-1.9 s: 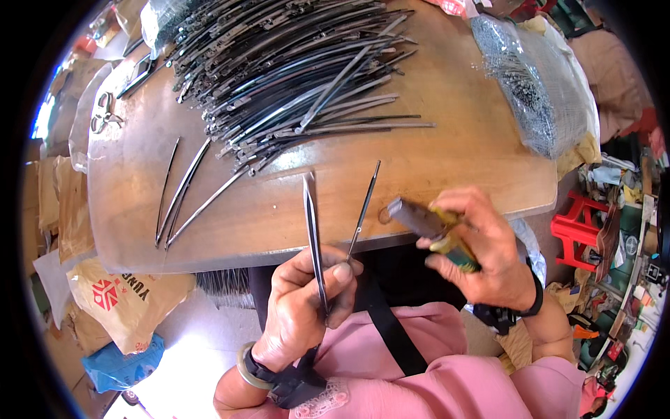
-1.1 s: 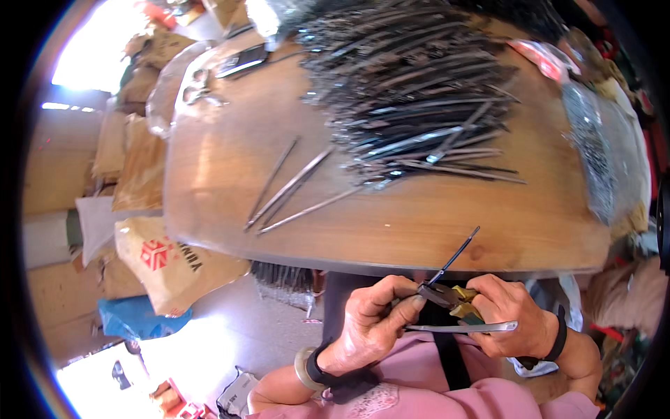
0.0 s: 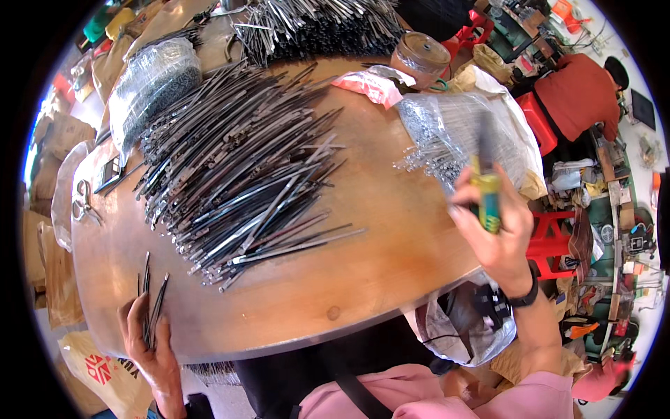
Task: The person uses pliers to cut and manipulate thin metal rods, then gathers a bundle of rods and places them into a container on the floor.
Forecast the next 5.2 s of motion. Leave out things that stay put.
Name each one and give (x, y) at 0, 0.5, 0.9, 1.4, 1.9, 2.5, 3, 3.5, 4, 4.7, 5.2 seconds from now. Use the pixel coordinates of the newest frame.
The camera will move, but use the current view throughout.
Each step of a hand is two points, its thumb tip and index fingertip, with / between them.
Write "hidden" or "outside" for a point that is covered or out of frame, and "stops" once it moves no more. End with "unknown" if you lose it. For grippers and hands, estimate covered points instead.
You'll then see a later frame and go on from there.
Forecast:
yellow and green pliers: (486, 183) (475, 173) (516, 180) (487, 246) (472, 243) (460, 271) (335, 331) (318, 331) (361, 333) (337, 354) (304, 346)
hinged metal rod: hidden (265, 231) (277, 258) (235, 287) (229, 335) (212, 362) (262, 312) (249, 331) (282, 325) (322, 391) (269, 354)
thin silver wire: hidden hidden hidden hidden (426, 294) (341, 357) (324, 355) (305, 377) hidden hidden hidden
left hand: (164, 319)/(148, 300) (222, 259)/(221, 256) (234, 307)/(229, 316) (245, 363)/(245, 332) (268, 390)/(260, 380) (288, 383)/(278, 371) (318, 374)/(313, 371) (282, 375)/(293, 353) (300, 352)/(306, 349) (291, 362)/(275, 360) (258, 350)/(245, 346)
right hand: (454, 216)/(458, 206) (462, 185)/(477, 173) (515, 192)/(528, 176) (495, 268)/(488, 257) (448, 293)/(443, 277) (425, 330)/(421, 308) (375, 335)/(360, 326) (368, 336)/(347, 324) (376, 332)/(366, 323) (366, 375)/(359, 351) (325, 375)/(326, 347)

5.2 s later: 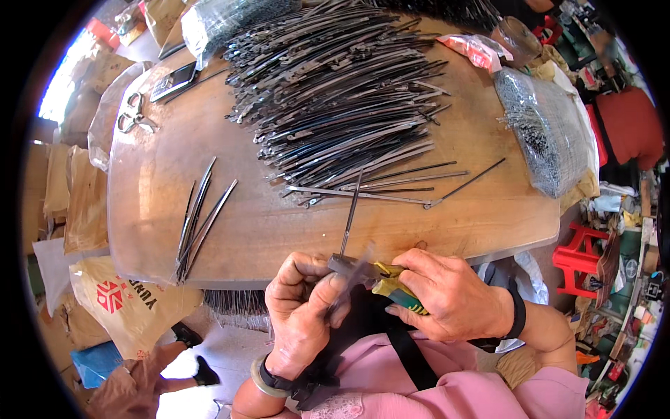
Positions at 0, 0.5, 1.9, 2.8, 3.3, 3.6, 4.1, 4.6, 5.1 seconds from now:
yellow and green pliers: (379, 281) (364, 285) (595, 115) (535, 202) (499, 191) (523, 185) (378, 249) (363, 282) (427, 277)
hinged metal rod: (349, 281) (256, 232) (221, 212) stops
hinged metal rod: (408, 200) (408, 200) (322, 261) (326, 263) (285, 251) (273, 263) (305, 250) (347, 241) (403, 315)
thin silver wire: hidden hidden hidden hidden (410, 267) (419, 264) (373, 289) hidden hidden
left hand: (338, 275)/(320, 270) (311, 222)/(318, 238) (342, 304)/(346, 296) (365, 339)/(381, 278) (355, 297)/(356, 286) (350, 304)/(344, 292) (355, 322)/(358, 312) (366, 296)/(371, 301) (365, 292)/(365, 292)
right hand: (394, 316)/(404, 283) (371, 317)/(379, 291) (574, 131)/(582, 113) (546, 233)/(543, 227) (502, 229)/(490, 217) (490, 232)/(486, 219) (426, 267)/(415, 251) (406, 288)/(406, 274) (431, 313)/(430, 285)

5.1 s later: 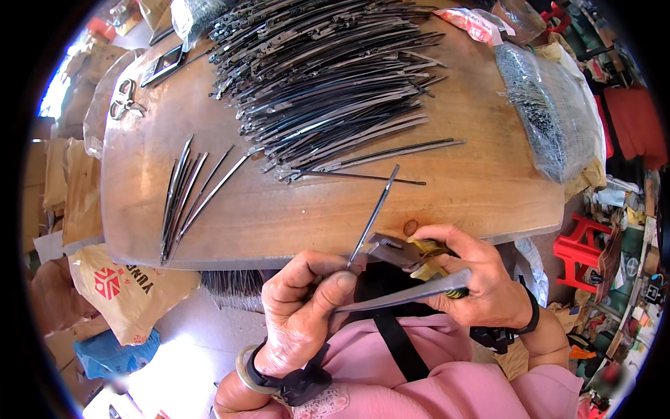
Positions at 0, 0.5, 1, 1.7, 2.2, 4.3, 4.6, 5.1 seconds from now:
yellow and green pliers: (419, 259) (337, 254) (495, 90) (572, 83) (620, 159) (363, 229) (378, 233) (441, 229)
hinged metal rod: (387, 300) (283, 209) (215, 187) stops
hinged metal rod: hidden hidden hidden (331, 156) (357, 185) (324, 210) (360, 191) (340, 219)
thin silver wire: hidden hidden hidden hidden (527, 157) (360, 274) (326, 300) hidden
left hand: (348, 273)/(349, 273) (282, 250)/(277, 252) (203, 231)/(184, 192) (277, 176)/(277, 169) (289, 245)/(290, 244) (345, 299)/(344, 295) (321, 288)/(341, 257) (353, 266)/(356, 269)
right hand: (422, 299)/(421, 268) (380, 285)/(389, 262) (523, 116)/(518, 97) (571, 108)/(579, 90) (586, 180)/(584, 164) (412, 256)/(396, 232) (416, 254)/(404, 234) (430, 255)/(436, 237)

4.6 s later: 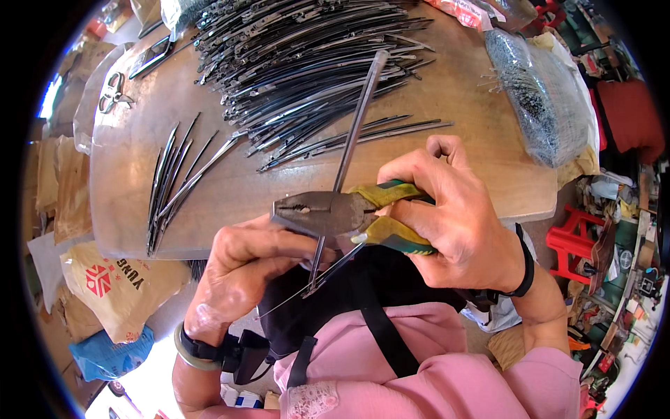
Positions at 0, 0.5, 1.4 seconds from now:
yellow and green pliers: (362, 215) (429, 211) (446, 148)
hinged metal rod: (343, 173) (323, 201) (201, 236)
left hand: (304, 274)/(325, 241) (336, 250)/(340, 254) (189, 235)/(183, 235)
right hand: (403, 237)/(390, 216) (418, 238)/(424, 219) (455, 183)/(460, 155)

